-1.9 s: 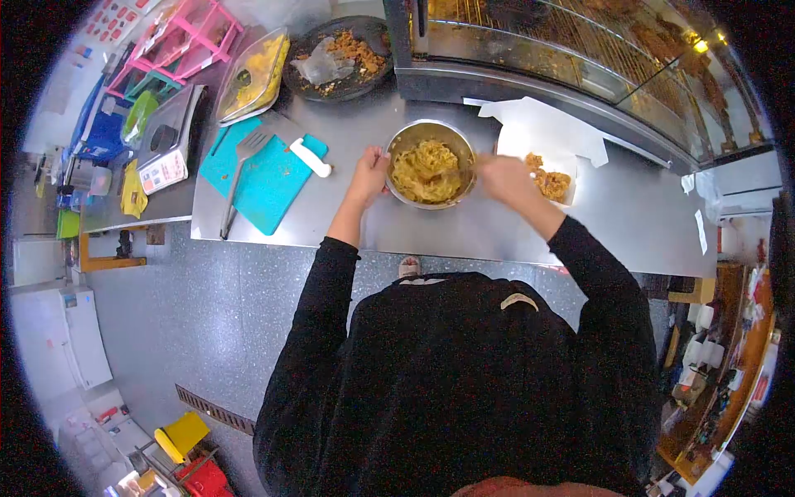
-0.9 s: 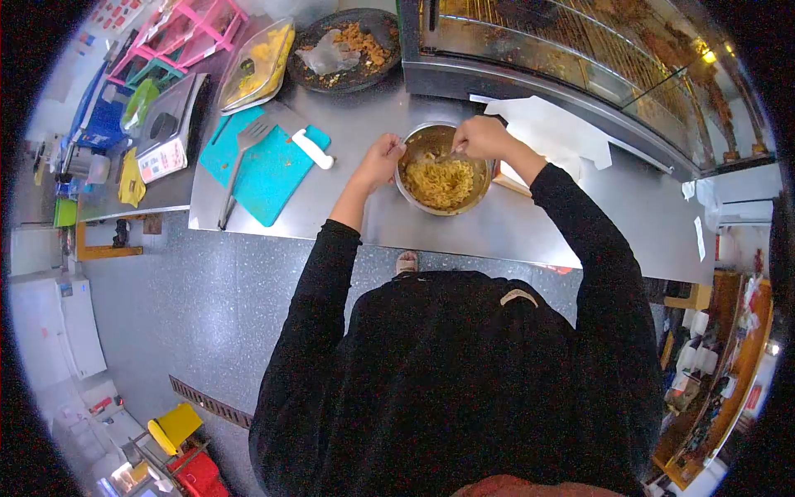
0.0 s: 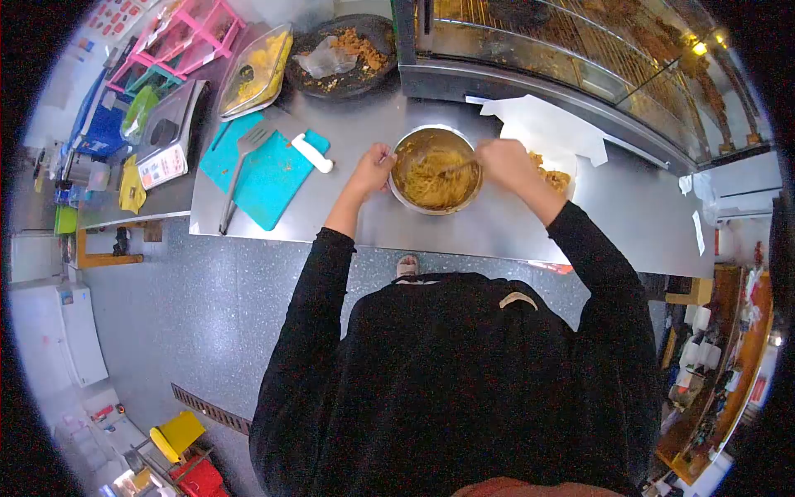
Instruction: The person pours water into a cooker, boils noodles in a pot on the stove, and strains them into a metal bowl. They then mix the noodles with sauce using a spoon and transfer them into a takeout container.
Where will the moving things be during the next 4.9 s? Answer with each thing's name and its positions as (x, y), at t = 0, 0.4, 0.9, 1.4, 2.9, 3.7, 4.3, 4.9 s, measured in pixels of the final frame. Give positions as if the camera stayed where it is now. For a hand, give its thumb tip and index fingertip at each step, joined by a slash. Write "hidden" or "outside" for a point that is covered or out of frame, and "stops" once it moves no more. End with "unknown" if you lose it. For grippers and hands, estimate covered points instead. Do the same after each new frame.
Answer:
metal spoon: (458, 165) (444, 150) (464, 171) (428, 192) (464, 161) (459, 163) (446, 179) (444, 169)
right hand: (480, 162)/(478, 160) (469, 166)/(469, 162) (481, 170)/(483, 172) (442, 200)/(442, 197) (481, 178)/(477, 175) (487, 158)/(488, 160) (475, 179)/(463, 172) (462, 165)/(462, 163)

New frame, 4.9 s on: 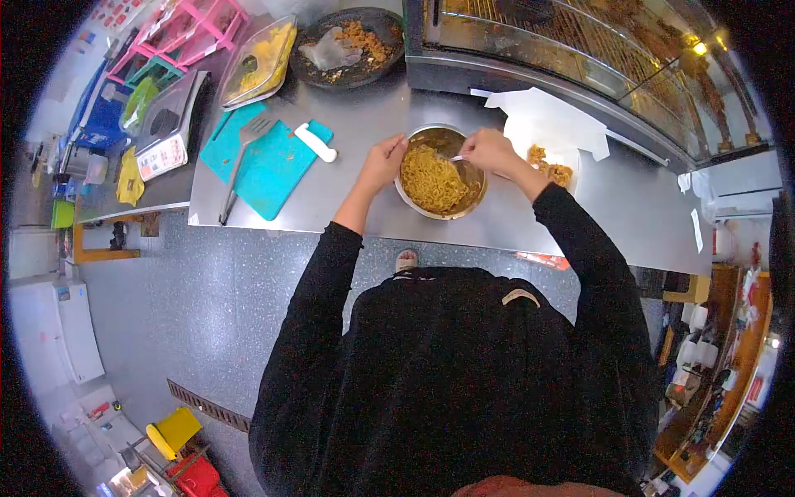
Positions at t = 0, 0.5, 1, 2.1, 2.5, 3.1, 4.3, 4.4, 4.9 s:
metal spoon: (450, 159) (475, 177) (469, 172) (441, 165) (472, 151) (449, 181) (449, 150) (459, 165) (452, 131)
yellow noodles: (434, 179) (444, 187) (448, 183) (440, 168) (440, 160) (437, 166) (436, 167) (438, 165) (451, 164)
left hand: (404, 142)/(403, 138) (403, 142)/(403, 140) (401, 143)/(398, 139) (401, 135)/(401, 133) (400, 142)/(398, 143) (398, 132)/(402, 133) (403, 138)/(402, 135) (402, 136)/(402, 135) (420, 129)/(421, 134)
right hand: (468, 156)/(467, 154) (507, 172)/(501, 168) (493, 177)/(492, 174) (472, 170)/(464, 164) (489, 162)/(490, 162) (465, 201)/(464, 195) (467, 158)/(468, 156) (475, 177)/(477, 179) (469, 135)/(473, 130)

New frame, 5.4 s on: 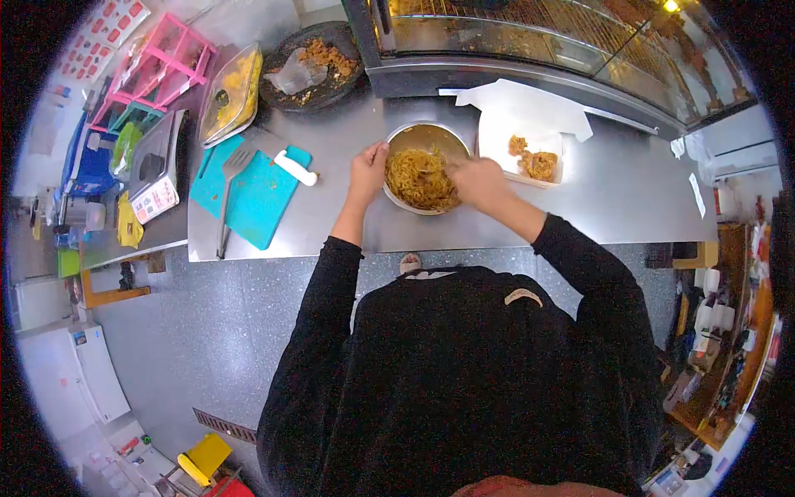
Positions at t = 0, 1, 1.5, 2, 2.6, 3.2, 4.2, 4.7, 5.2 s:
metal spoon: (443, 160) (471, 159) (457, 149) (447, 197) (422, 183) (444, 184) (433, 154) (450, 162) (447, 133)
yellow noodles: (420, 179) (417, 174) (419, 173) (415, 167) (416, 159) (418, 161) (415, 169) (421, 169) (421, 164)
left hand: (384, 145)/(385, 145) (384, 148)/(385, 151) (384, 155)/(387, 153) (381, 165)/(381, 157) (373, 163)/(380, 159) (372, 161)/(377, 155) (376, 149)/(380, 148) (372, 148)/(380, 148) (382, 148)/(385, 146)
right hand: (460, 180)/(461, 179) (481, 151)/(484, 151) (482, 165)/(482, 161) (462, 204)/(460, 200) (455, 199)/(449, 194) (475, 195)/(467, 190) (455, 159)/(450, 156) (490, 175)/(478, 165) (461, 140)/(463, 142)

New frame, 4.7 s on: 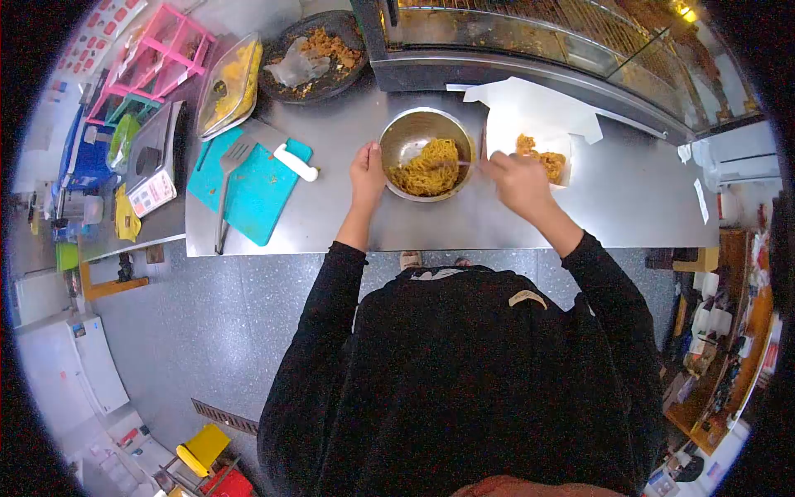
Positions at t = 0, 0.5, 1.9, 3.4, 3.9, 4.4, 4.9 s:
steel mixing bowl: (427, 154) (431, 159) (427, 158) (424, 161) (423, 149) (511, 123) (541, 121)
metal spoon: (457, 163) (456, 132) hidden (427, 166) (472, 124) (527, 112) (531, 128)
yellow noodles: (427, 169) (427, 164) (424, 161) (429, 170) (419, 150) (506, 125) (545, 127)
left hand: (376, 144)/(384, 145) (386, 145)/(389, 142) (379, 139)/(387, 140) (394, 148)/(385, 145) (386, 136)/(385, 129) (481, 120)/(481, 109) (524, 123)/(527, 106)
right hand: (498, 178)/(487, 167) (470, 140)/(471, 142) (438, 130)/(442, 129) (459, 171)/(453, 168) (522, 144)/(505, 132) (570, 128)/(558, 120) (555, 147)/(546, 131)

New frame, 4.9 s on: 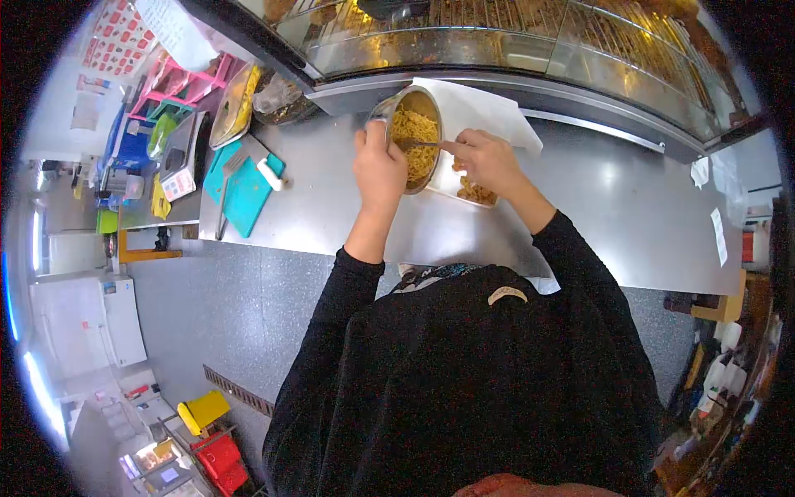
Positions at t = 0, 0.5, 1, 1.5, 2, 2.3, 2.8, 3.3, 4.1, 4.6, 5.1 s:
steel mixing bowl: (407, 138) (410, 119) (401, 123) (417, 125) (417, 123) (414, 122) (417, 122) (423, 122) (428, 120) (434, 112) (440, 107)
metal spoon: (426, 144) (452, 141) (470, 133) (451, 139) (444, 104) (429, 132) (436, 114) (444, 95) (446, 116) (446, 127) (471, 103)
yellow noodles: (414, 143) (425, 148) (447, 166) stops
left hand: (387, 143)/(385, 126) (392, 136)/(392, 119) (381, 136)/(381, 116) (382, 138)/(380, 129) (377, 135)/(376, 129) (372, 134)/(372, 127) (373, 134)/(372, 126) (376, 130)/(376, 125) (383, 130)/(380, 124) (390, 132)/(391, 129) (400, 128)/(403, 123)
right hand: (463, 162)/(444, 146) (501, 164)/(479, 149) (502, 156)/(487, 137) (483, 167)/(471, 148) (471, 137)/(458, 117) (469, 143)/(451, 131) (476, 136)/(456, 123) (483, 122)/(464, 108) (485, 131)/(464, 118) (489, 149)/(472, 131) (509, 134)/(493, 114)

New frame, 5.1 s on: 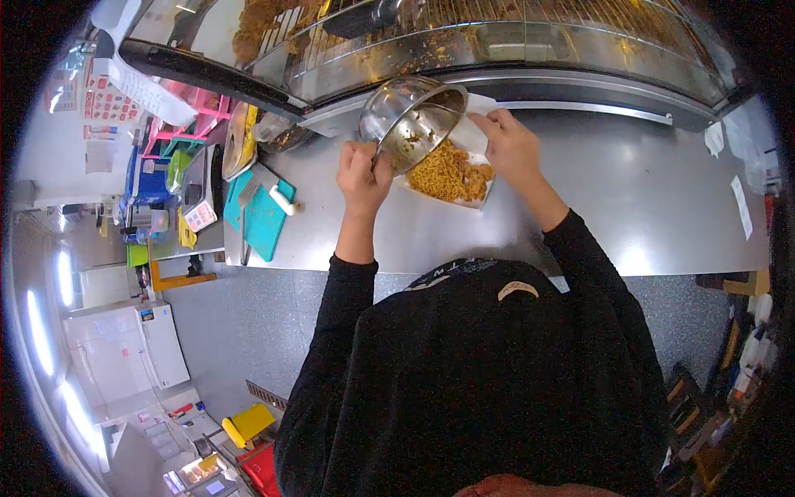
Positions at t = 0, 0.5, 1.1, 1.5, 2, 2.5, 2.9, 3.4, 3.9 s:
steel mixing bowl: (412, 123) (393, 128) (395, 136) (398, 136) (394, 129) (389, 123) (374, 127) (334, 155) (332, 183)
metal spoon: (448, 111) (450, 148) (435, 139) (432, 127) (432, 129) (441, 128) (442, 155) (440, 157) (434, 153)
left hand: (378, 152)/(377, 148) (359, 154)/(356, 148) (359, 146)/(359, 133) (357, 141)/(355, 128) (356, 140)/(356, 129) (361, 147)/(360, 140) (343, 155)/(339, 150) (310, 189)/(303, 186) (316, 217)/(309, 215)
right hand: (495, 135)/(473, 118) (502, 164)/(478, 151) (470, 158)/(456, 140) (472, 139)/(454, 121) (473, 149)/(460, 132) (488, 152)/(465, 133) (494, 168)/(470, 154) (486, 172)/(468, 160) (482, 170)/(462, 158)

